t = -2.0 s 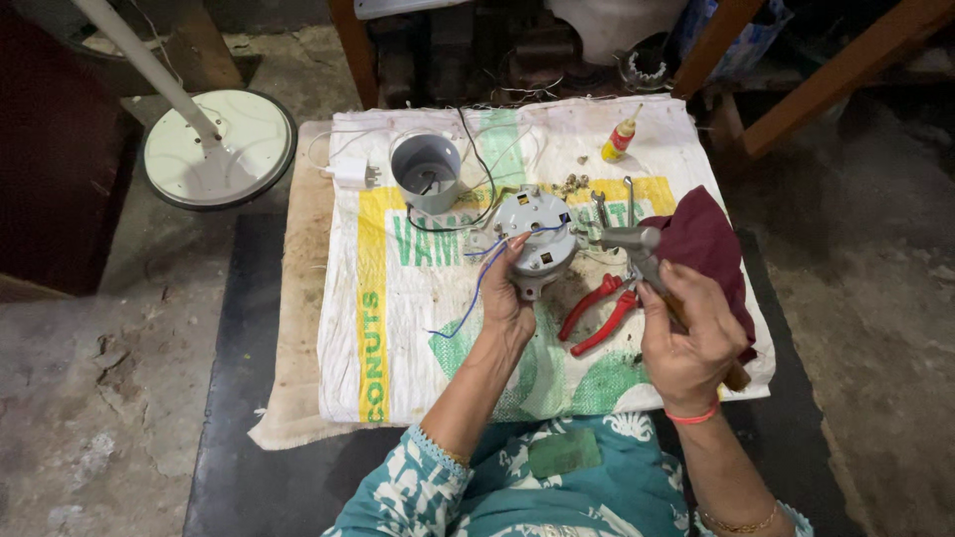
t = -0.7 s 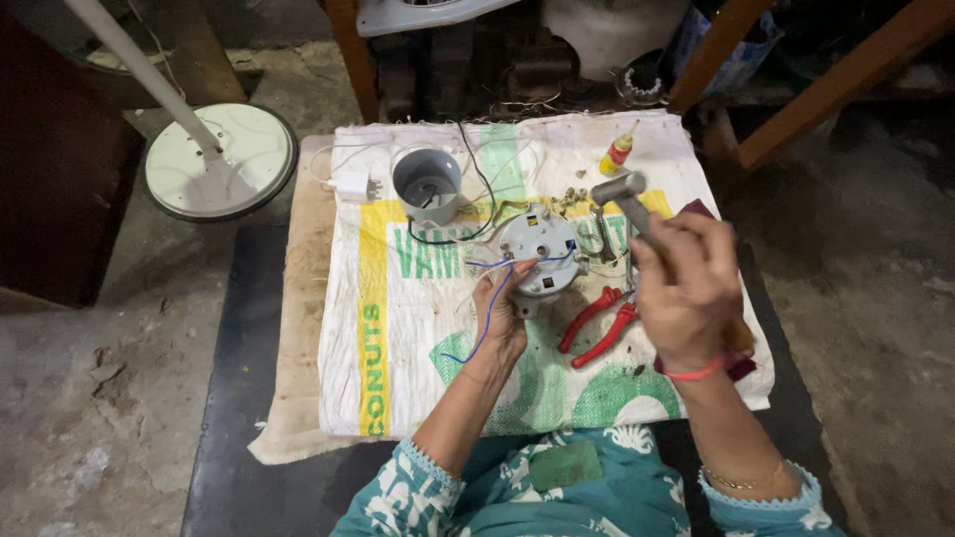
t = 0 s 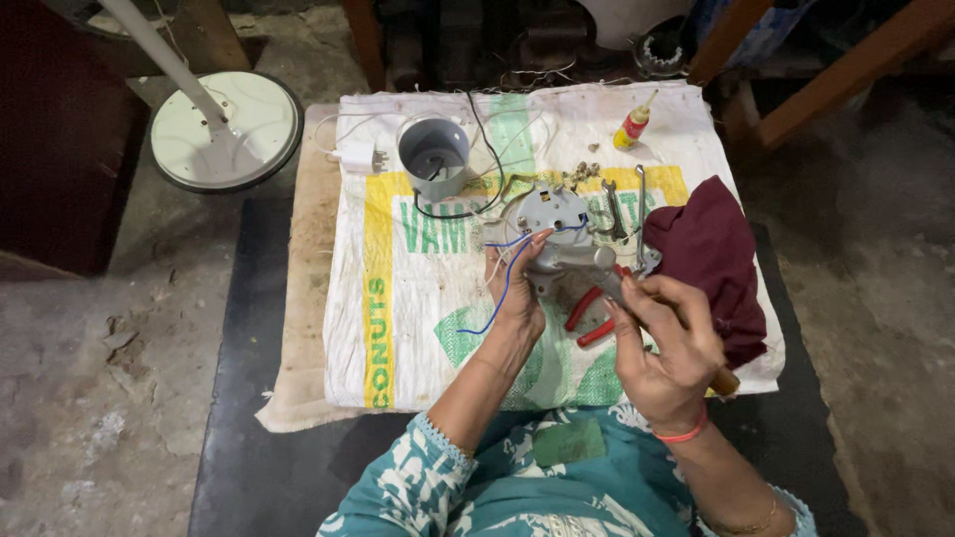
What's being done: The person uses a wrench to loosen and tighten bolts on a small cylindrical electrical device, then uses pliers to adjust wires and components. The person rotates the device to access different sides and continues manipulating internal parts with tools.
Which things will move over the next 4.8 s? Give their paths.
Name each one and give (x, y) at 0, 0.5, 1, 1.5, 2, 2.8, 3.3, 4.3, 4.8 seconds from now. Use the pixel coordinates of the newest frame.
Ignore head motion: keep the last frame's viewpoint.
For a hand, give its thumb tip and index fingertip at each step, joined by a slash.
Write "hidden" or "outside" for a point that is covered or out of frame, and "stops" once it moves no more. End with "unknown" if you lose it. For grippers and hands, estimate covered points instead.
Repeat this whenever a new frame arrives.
round grey electric motor with blue wires: (548, 227) (527, 239) (516, 246) (535, 246) stops
hammer with wooden handle: (651, 316) (721, 273) (679, 216) (623, 256) stops
long silver ring wrench: (642, 216) (642, 216) (642, 216) (644, 206) (673, 152) (642, 175) (631, 221) (617, 166) (552, 157)
left hand: (539, 246)/(518, 226) (505, 250)/(513, 242) (492, 262)/(489, 221) (524, 261)/(519, 221) (510, 258)/(509, 224) (513, 260)/(509, 223) (514, 259)/(509, 220) (509, 258)/(510, 225) (512, 256)/(511, 227)
right hand: (617, 302)/(627, 285) (680, 255)/(702, 246) (660, 207)/(674, 207) (640, 193)/(657, 191) (653, 141)/(656, 146) (664, 177)/(645, 174) (646, 210)/(640, 208) (633, 175)/(627, 177) (579, 151)/(582, 157)

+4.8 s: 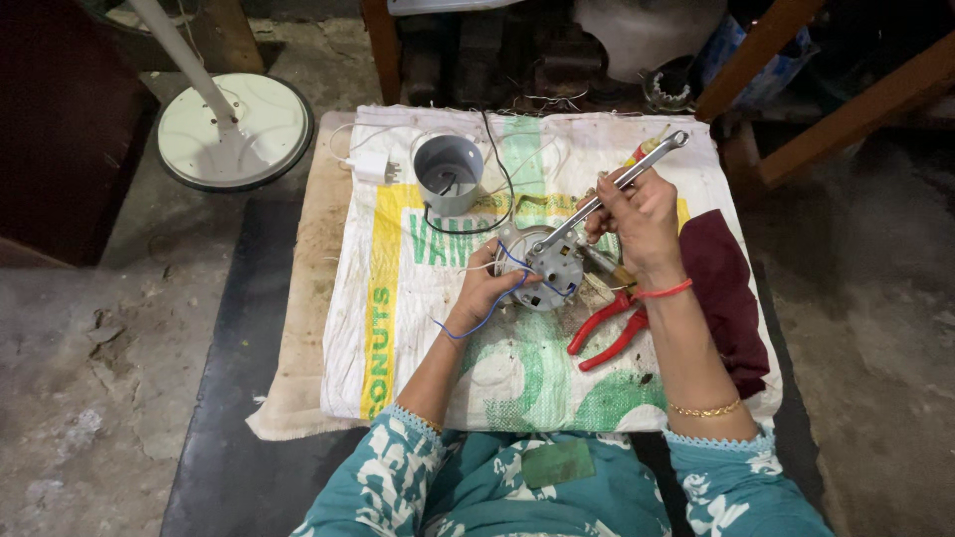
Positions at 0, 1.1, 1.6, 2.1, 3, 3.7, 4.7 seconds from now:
long silver ring wrench: (609, 192) (579, 176) (597, 200) (607, 229) (675, 227) (643, 264) (631, 271)
right hand: (600, 180)/(602, 186) (567, 169)/(570, 170) (596, 188)/(596, 188) (615, 214)/(611, 218) (691, 214)/(684, 220) (640, 253)/(639, 255) (628, 263)/(627, 264)

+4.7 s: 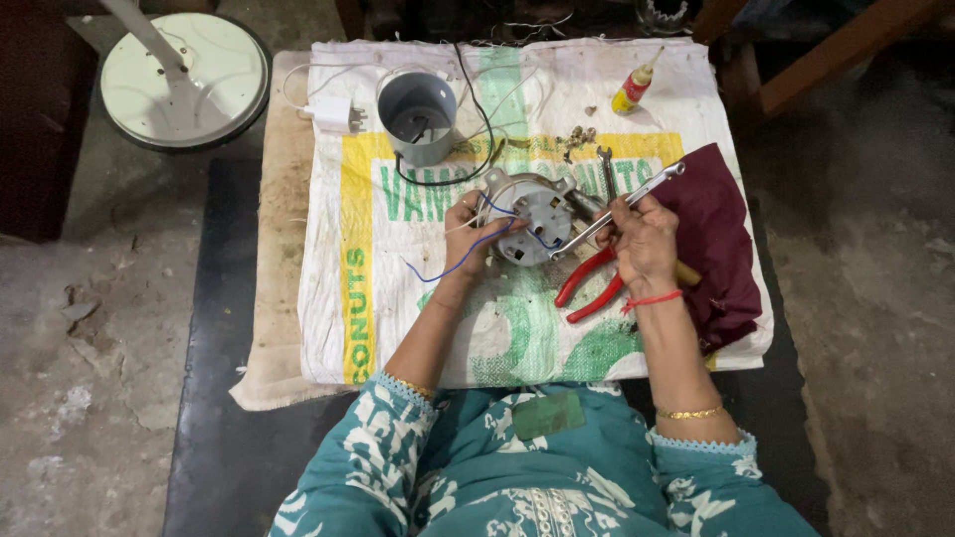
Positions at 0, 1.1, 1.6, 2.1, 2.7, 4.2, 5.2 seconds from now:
long silver ring wrench: (618, 210) (659, 148) (605, 109) (625, 138) (626, 179) (563, 163) (588, 209)
left hand: (519, 224)/(506, 208) (506, 214)/(499, 192) (512, 218)/(502, 194) (510, 215)/(499, 193) (504, 208)/(495, 191) (508, 208)/(495, 189) (510, 214)/(497, 192)
right hand: (615, 202)/(614, 203) (662, 135)/(657, 139) (594, 108)/(597, 112) (624, 123)/(621, 126) (636, 166)/(632, 172) (550, 165)/(551, 167) (593, 203)/(589, 195)

